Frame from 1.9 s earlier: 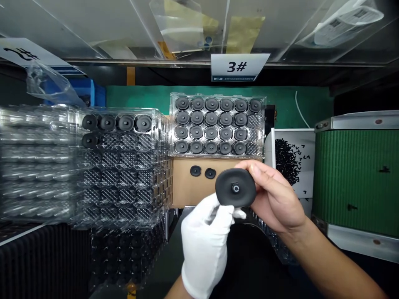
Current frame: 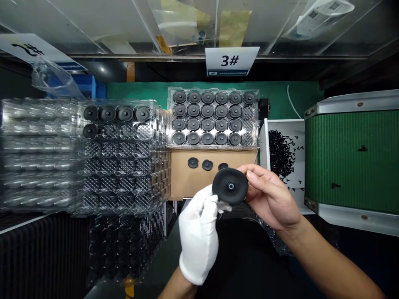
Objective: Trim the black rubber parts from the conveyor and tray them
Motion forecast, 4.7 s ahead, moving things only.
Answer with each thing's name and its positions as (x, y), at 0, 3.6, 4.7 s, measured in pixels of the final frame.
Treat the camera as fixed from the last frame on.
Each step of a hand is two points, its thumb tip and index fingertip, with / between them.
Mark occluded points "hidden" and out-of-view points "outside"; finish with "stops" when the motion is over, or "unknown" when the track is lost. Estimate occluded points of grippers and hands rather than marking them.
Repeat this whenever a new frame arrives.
black rubber disc: (231, 186) (269, 265) (251, 284)
left hand: (212, 194)/(221, 190) (254, 274)/(252, 261) (225, 277)/(239, 271)
right hand: (246, 173)/(235, 176) outside outside

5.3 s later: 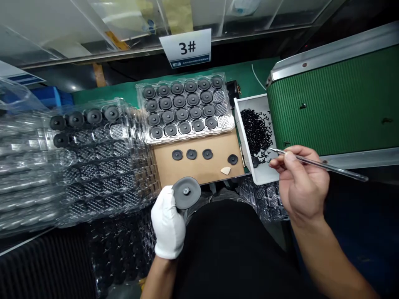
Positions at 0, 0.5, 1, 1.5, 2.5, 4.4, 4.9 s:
black rubber disc: (186, 192) (200, 186) (210, 186) (215, 192) (210, 194) (180, 172) (186, 167)
slim metal trimming knife: (318, 164) (308, 171) (303, 177) (304, 189) (235, 221) hidden hidden
left hand: (177, 197)/(183, 196) (188, 186)/(197, 195) (200, 189)/(205, 203) (204, 199)/(210, 204) (204, 197)/(215, 198) (177, 172)/(180, 175) (183, 167)/(186, 169)
right hand: (288, 154)/(288, 152) (284, 163)/(284, 161) (280, 171)/(277, 167) (278, 188)/(272, 181) (217, 223)/(212, 221) unknown

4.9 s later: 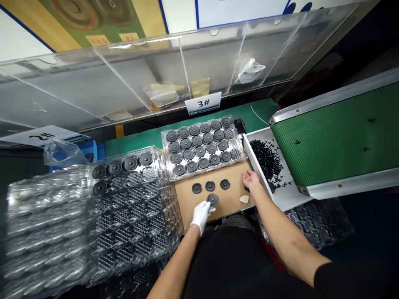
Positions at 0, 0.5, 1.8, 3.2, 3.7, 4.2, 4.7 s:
black rubber disc: (213, 200) (240, 187) (264, 205) (231, 195) (233, 196) (234, 199) (230, 205)
black rubber disc: (251, 187) (251, 187) (251, 187) (249, 177) (253, 179) (255, 181) (249, 178)
left hand: (211, 201)/(212, 203) (240, 190)/(241, 190) (262, 206)/(264, 208) (226, 200)/(230, 201) (228, 200)/(230, 197) (230, 203)/(231, 201) (228, 210)/(228, 209)
right hand: (239, 168)/(239, 168) (245, 199)/(248, 181) (267, 206)/(264, 191) (245, 191)/(241, 159) (249, 193)/(245, 161) (252, 195)/(248, 163) (246, 190)/(244, 164)

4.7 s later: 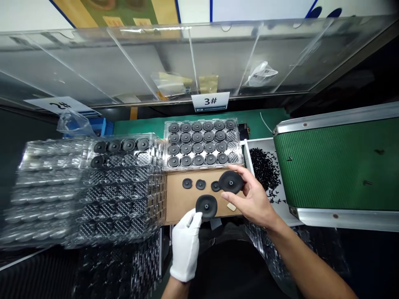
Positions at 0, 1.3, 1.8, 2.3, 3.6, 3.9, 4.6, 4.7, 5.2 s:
black rubber disc: (206, 206) (202, 248) (217, 253) (239, 228) outside outside outside (354, 175) (240, 234)
black rubber disc: (231, 183) (235, 192) (236, 194) (240, 188) stops
black rubber disc: hidden hidden hidden hidden outside outside outside (378, 184) (293, 208)
left hand: (201, 210)/(204, 209) (193, 261)/(201, 251) (209, 266)/(212, 253) (234, 231)/(233, 226) unknown
right hand: (223, 194)/(228, 167) (232, 191)/(235, 186) (234, 194)/(237, 186) (238, 250)/(239, 213) outside outside outside (361, 185)/(374, 167) (285, 219)/(280, 195)

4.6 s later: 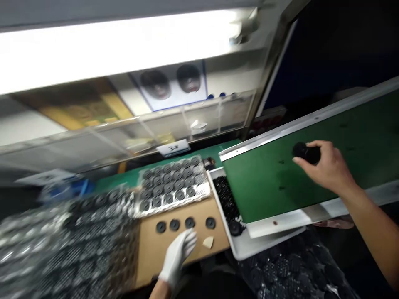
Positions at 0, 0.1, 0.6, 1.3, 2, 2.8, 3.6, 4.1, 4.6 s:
black rubber disc: (301, 151) (243, 189) (155, 262) (139, 255) (147, 248) (160, 244) (234, 229) hidden hidden
black rubber disc: (313, 154) (252, 192) (202, 228) (159, 231) (164, 222) (172, 217) (257, 213) (218, 228) outside
right hand: (293, 161)/(304, 149) (248, 195)/(251, 180) (195, 239)/(201, 219) (170, 224)/(161, 226) (174, 221)/(167, 218) (185, 218)/(173, 214) (266, 219)/(257, 209) (228, 229)/(220, 223) outside

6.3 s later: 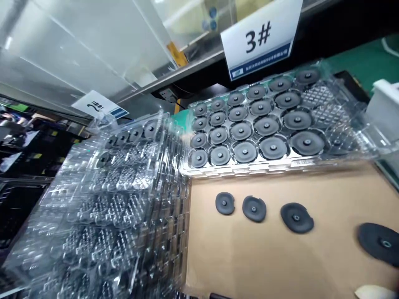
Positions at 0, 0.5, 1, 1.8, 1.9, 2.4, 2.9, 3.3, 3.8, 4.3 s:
black rubber disc: hidden hidden hidden (301, 282) (298, 284) outside outside outside outside outside
cream wedge-shaped pad: (373, 293) (373, 293) (373, 293) outside outside outside outside outside outside outside

